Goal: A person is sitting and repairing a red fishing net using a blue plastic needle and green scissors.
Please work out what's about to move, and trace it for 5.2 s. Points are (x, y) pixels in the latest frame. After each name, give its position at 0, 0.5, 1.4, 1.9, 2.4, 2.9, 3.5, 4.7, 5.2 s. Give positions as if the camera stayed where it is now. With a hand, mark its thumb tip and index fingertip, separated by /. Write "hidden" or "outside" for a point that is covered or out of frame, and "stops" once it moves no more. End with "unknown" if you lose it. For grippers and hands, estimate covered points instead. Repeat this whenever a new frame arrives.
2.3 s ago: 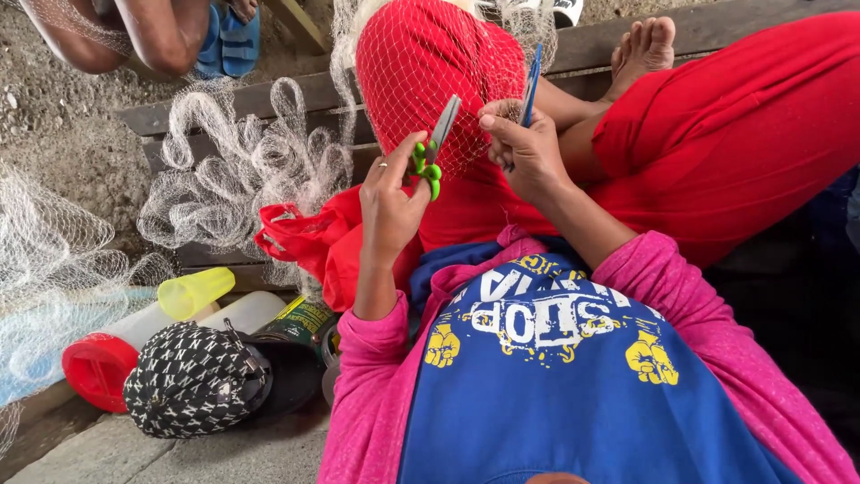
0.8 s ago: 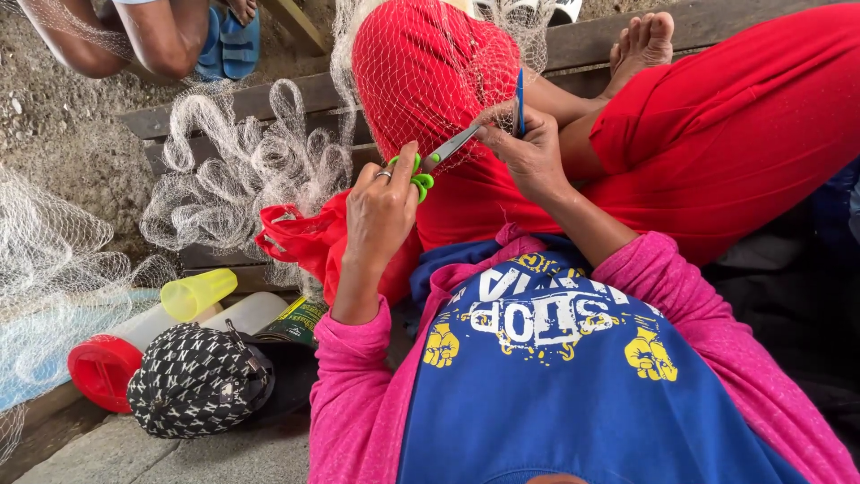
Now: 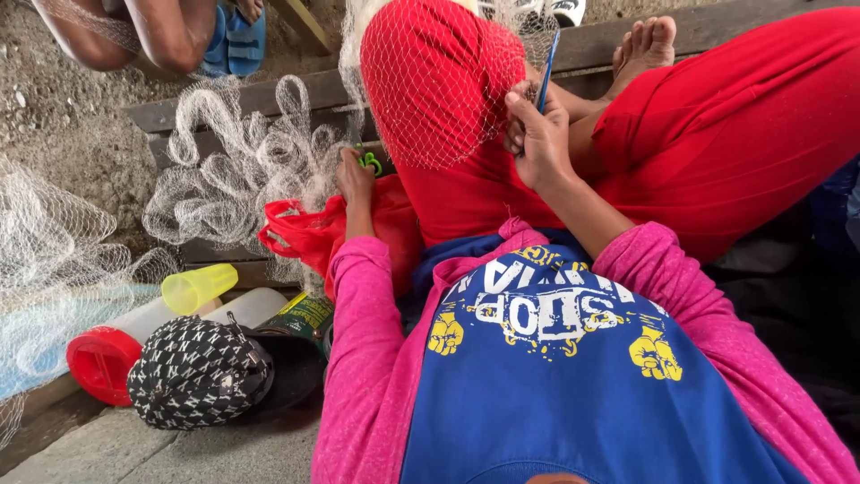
blue plastic netting needle: (547, 73) (550, 89) (404, 139) (362, 148) (366, 125) (360, 114) (459, 101) (490, 100) (556, 149)
white mesh fishing net: (443, 87) (456, 67) (452, 89) (447, 96) (444, 91) (447, 87) (448, 74) (453, 69) (446, 87)
left hand: (363, 171)/(356, 157) (512, 108)/(507, 91) (410, 143)/(413, 127) (372, 128)/(375, 134) (385, 115)/(385, 119) (366, 132)/(357, 97) (447, 112)/(458, 99) (479, 116)/(491, 93) (577, 154)/(574, 148)
right hand: (509, 95)/(516, 97) (522, 109)/(519, 106) (520, 99)/(525, 100) (508, 101)/(485, 104) (511, 103)/(509, 104) (498, 103)/(495, 99) (504, 105)/(508, 101) (494, 110)/(494, 108) (508, 112)/(488, 105)

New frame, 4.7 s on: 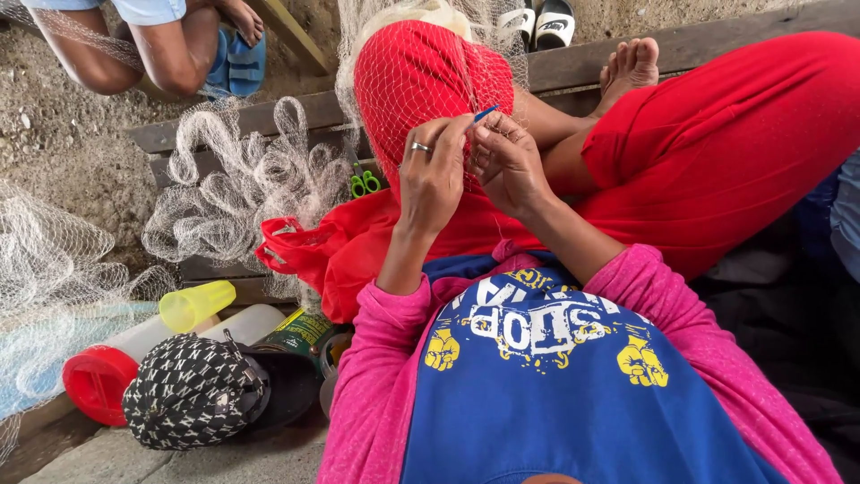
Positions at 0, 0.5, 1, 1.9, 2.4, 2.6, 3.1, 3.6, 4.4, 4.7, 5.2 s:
blue plastic netting needle: (470, 121) (532, 167) (573, 193) (597, 200) (613, 214) (620, 215) (622, 219) (428, 190) (429, 193) (432, 195) (442, 190)
white mesh fishing net: (437, 91) (430, 108) (432, 109) (433, 110) (436, 110) (436, 108) (435, 108) (435, 106) stops
left hand: (460, 136)/(471, 114) (553, 172)/(550, 166) (599, 219)/(615, 206) (623, 227)/(642, 211) (648, 227)/(659, 225) (655, 226)/(670, 223) (661, 231)/(676, 227) (428, 191)/(443, 171) (432, 192)/(448, 180) (440, 192)/(452, 182) (439, 190)/(465, 181)
right hand: (477, 130)/(477, 127) (490, 132)/(472, 124) (472, 140)/(475, 126) (475, 143)/(477, 139) (480, 140)/(481, 137) (482, 137)/(482, 136) (482, 137)/(482, 136) (470, 165)/(469, 161) (475, 168)/(477, 163) (477, 173)/(481, 166) (473, 187)/(474, 178)

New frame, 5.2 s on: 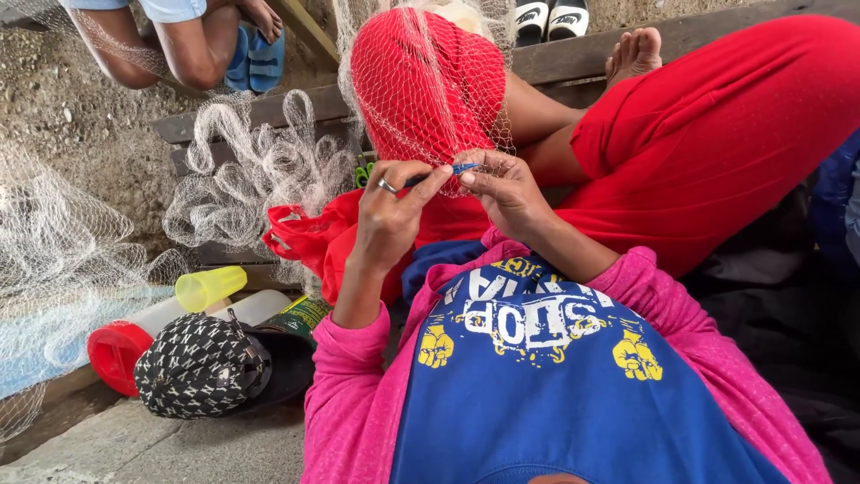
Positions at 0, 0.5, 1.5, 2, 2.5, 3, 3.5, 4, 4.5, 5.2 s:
blue plastic netting needle: (425, 176) (415, 177) (510, 199) (399, 169) (474, 238) (475, 253) (431, 209) (435, 160) (449, 183) (448, 181)
left hand: (422, 176)/(446, 168) (413, 179)/(433, 172) (513, 200)/(519, 190) (437, 172)/(443, 168) (513, 274)/(520, 281) (469, 255)/(478, 248) (452, 215)/(455, 210) (461, 155)/(455, 156) (442, 191)/(450, 176) (433, 189)/(453, 171)
right hand: (460, 176)/(462, 167) (463, 177)/(467, 171) (467, 172)/(473, 177) (455, 176)/(456, 172) (467, 179)/(467, 177) (466, 187)/(467, 183) (468, 184)/(470, 181) (465, 182)/(468, 184) (476, 171)/(478, 165) (474, 173)/(479, 168)

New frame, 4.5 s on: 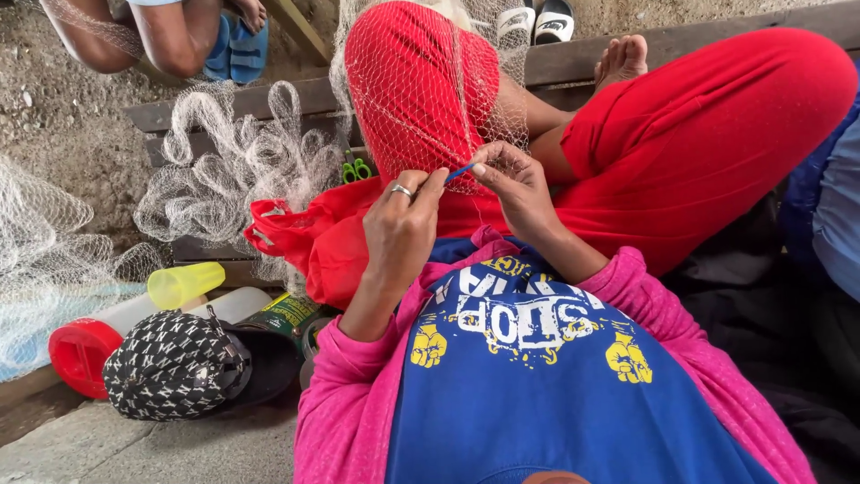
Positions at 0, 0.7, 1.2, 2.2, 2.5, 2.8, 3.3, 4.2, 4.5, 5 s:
blue plastic netting needle: (443, 179) (444, 176) (473, 160) (407, 164) (449, 231) (406, 179) (448, 218) (495, 251) (492, 249) (502, 248)
left hand: (437, 187)/(445, 172) (429, 184)/(449, 166) (468, 165)/(481, 151) (444, 170)/(446, 178) (470, 226)/(479, 229) (437, 183)/(439, 186) (494, 238)/(495, 242) (489, 253)/(500, 249) (490, 250)/(499, 247) (492, 248)/(507, 246)
right hand: (471, 168)/(472, 162) (468, 170)/(472, 165) (458, 172)/(464, 164) (469, 166)/(466, 165) (469, 175)/(467, 173) (465, 179)/(467, 178) (465, 183)/(466, 181) (460, 175)/(461, 174) (462, 172)/(463, 168) (505, 142)/(504, 138)

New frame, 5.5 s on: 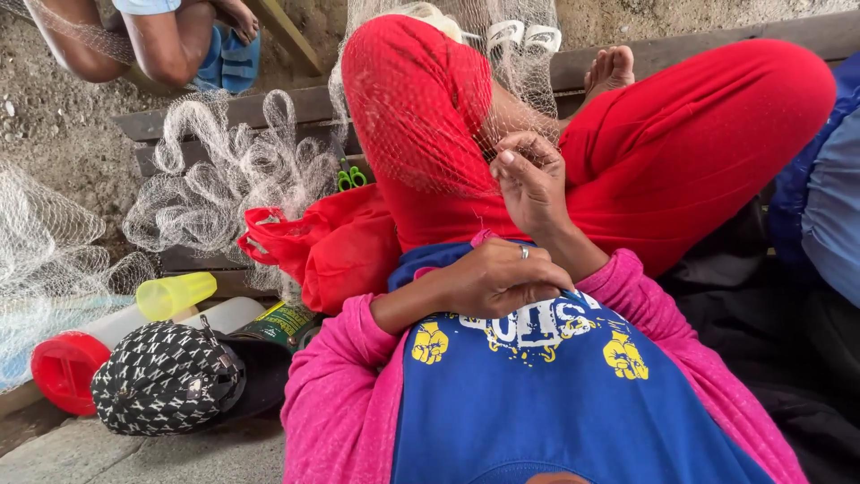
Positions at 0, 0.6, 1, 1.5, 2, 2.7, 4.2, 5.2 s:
blue plastic netting needle: (481, 219) (457, 181) (440, 156) (455, 164) (451, 157) (458, 155) (473, 246) (588, 280)
left hand: (555, 286)/(576, 287) (577, 307)/(601, 308) (473, 160)/(462, 171) (480, 154)/(472, 173) (474, 146)/(468, 164) (482, 142)/(477, 158) (477, 245)/(494, 231) (619, 294)/(649, 296)
right hand: (503, 155)/(505, 147) (486, 161)/(489, 156) (478, 178)/(485, 171) (475, 170)/(483, 168) (477, 169)/(479, 163) (471, 164)/(481, 161) (538, 138)/(535, 132) (539, 152)/(533, 150)

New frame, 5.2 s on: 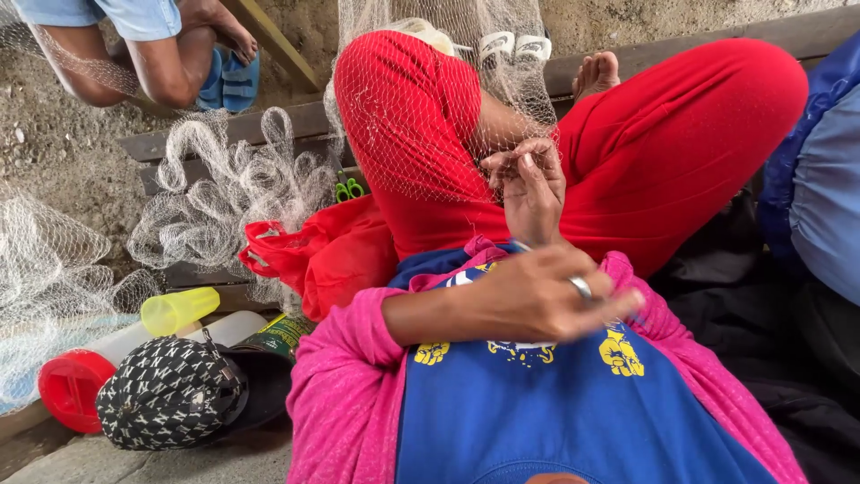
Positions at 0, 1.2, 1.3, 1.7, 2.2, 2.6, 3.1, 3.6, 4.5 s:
blue plastic netting needle: (571, 278) (478, 188) (480, 190) (484, 169) (568, 253) (591, 273) (612, 277) (623, 274) (572, 170)
left hand: (602, 291)/(631, 291) (497, 198)/(509, 199) (510, 203)/(521, 212) (507, 199)/(513, 198) (598, 276)/(600, 277) (613, 293)/(638, 298) (634, 300)/(663, 304) (647, 291)/(669, 291) (542, 192)/(542, 163)
right hand: (524, 157)/(518, 156) (513, 168)/(509, 168) (509, 166)/(505, 166) (514, 155)/(510, 156) (521, 153)/(518, 151) (525, 154)/(523, 144) (525, 160)/(526, 144) (517, 173)/(527, 147) (518, 176)/(520, 157)

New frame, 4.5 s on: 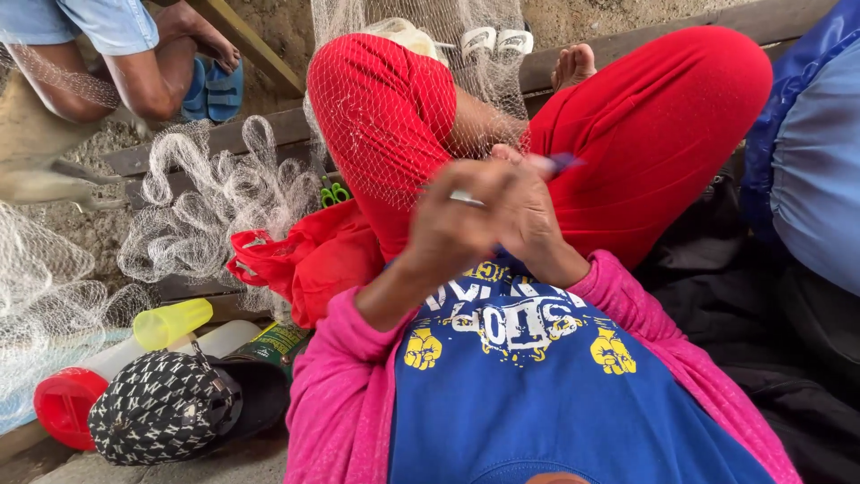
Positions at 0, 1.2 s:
blue plastic netting needle: (544, 167) (442, 200)
left hand: (516, 189)/(515, 160) (434, 207)/(445, 195)
right hand: (496, 174)/(498, 155) (484, 189)/(490, 149)

